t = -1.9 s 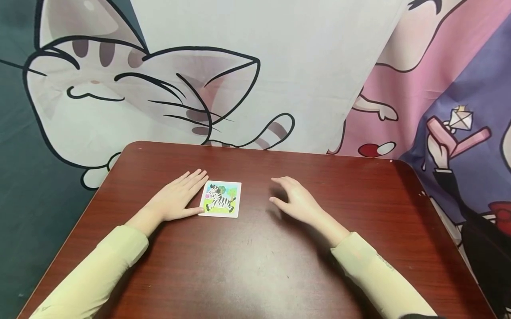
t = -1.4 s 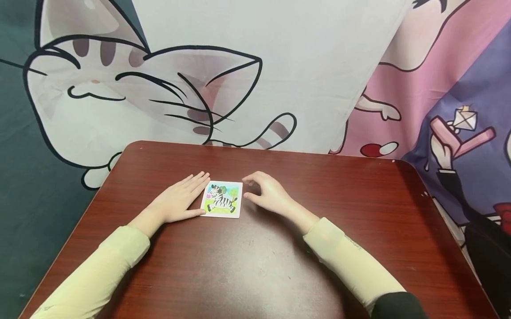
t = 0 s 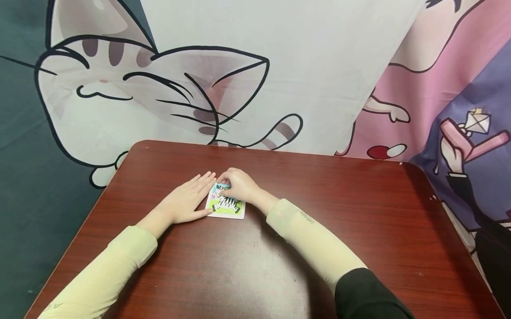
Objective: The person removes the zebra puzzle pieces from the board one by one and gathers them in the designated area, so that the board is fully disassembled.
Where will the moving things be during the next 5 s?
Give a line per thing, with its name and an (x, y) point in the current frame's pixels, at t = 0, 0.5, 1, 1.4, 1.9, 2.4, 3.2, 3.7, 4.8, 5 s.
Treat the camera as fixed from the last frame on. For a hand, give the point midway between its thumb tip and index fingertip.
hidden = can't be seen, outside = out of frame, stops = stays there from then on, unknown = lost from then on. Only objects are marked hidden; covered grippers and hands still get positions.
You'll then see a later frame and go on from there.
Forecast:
blue corner puzzle piece with zebra ear: (220, 188) (220, 187) (220, 185) (231, 178) (256, 179) (267, 183) stops
right hand: (217, 188) (217, 188) (219, 185) (232, 176) (255, 176) (267, 180) (270, 182) (261, 179) (224, 186) (221, 188)

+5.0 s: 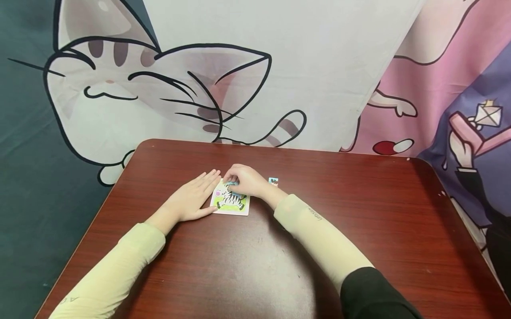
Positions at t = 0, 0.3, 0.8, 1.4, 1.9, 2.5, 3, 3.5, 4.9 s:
blue edge puzzle piece with dark green tree: (232, 184) (232, 185) (232, 185) (232, 185) (232, 185) (232, 184) (233, 184) (233, 183) (267, 178)
right hand: (225, 185) (224, 188) (226, 189) (228, 187) (228, 187) (228, 187) (228, 187) (228, 185) (264, 175)

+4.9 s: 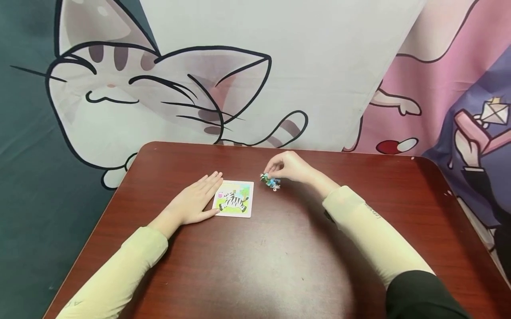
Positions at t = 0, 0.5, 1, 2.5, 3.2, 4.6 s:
blue edge puzzle piece with dark green tree: (268, 180) (285, 184) (297, 186) stops
right hand: (266, 177) (284, 181) (294, 183) (280, 172) (253, 182) (239, 192)

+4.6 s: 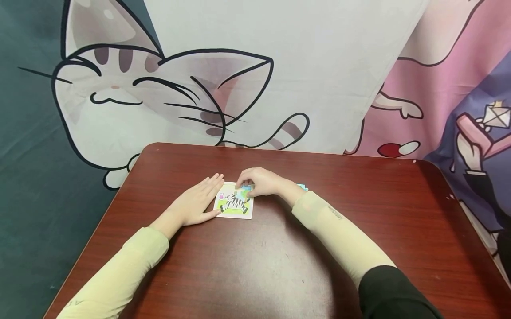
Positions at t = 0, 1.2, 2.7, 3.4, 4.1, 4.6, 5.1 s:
blue and lime green corner puzzle piece: (246, 191) (245, 190) (248, 188) (274, 180) (312, 187) (324, 190) (324, 191)
right hand: (240, 193) (240, 194) (246, 184) (274, 176) (310, 183) (322, 186) (322, 186)

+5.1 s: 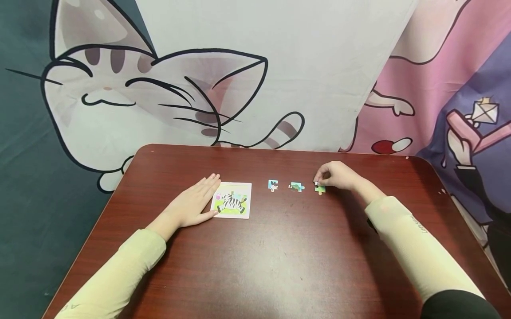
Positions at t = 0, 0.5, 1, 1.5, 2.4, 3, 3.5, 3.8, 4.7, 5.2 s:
right hand: (317, 184) (318, 184) (314, 178) (289, 181) (245, 193) (229, 195) (222, 196) stops

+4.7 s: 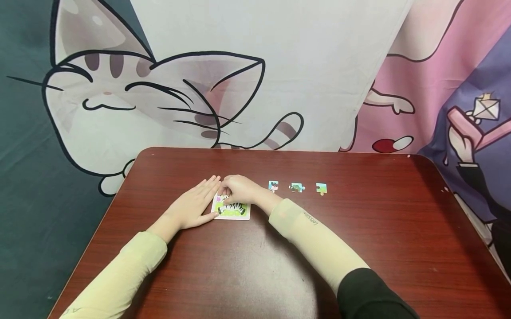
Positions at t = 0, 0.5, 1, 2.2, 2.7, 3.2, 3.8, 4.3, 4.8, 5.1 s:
puzzle piece with pink zebra muzzle: (221, 199) (221, 199) (221, 199) (220, 200) (220, 199) (220, 198) (238, 192) (257, 193) (271, 202) (273, 202)
right hand: (220, 200) (221, 201) (221, 200) (220, 198) (221, 198) (221, 195) (238, 188) (258, 192) (271, 200) (274, 199)

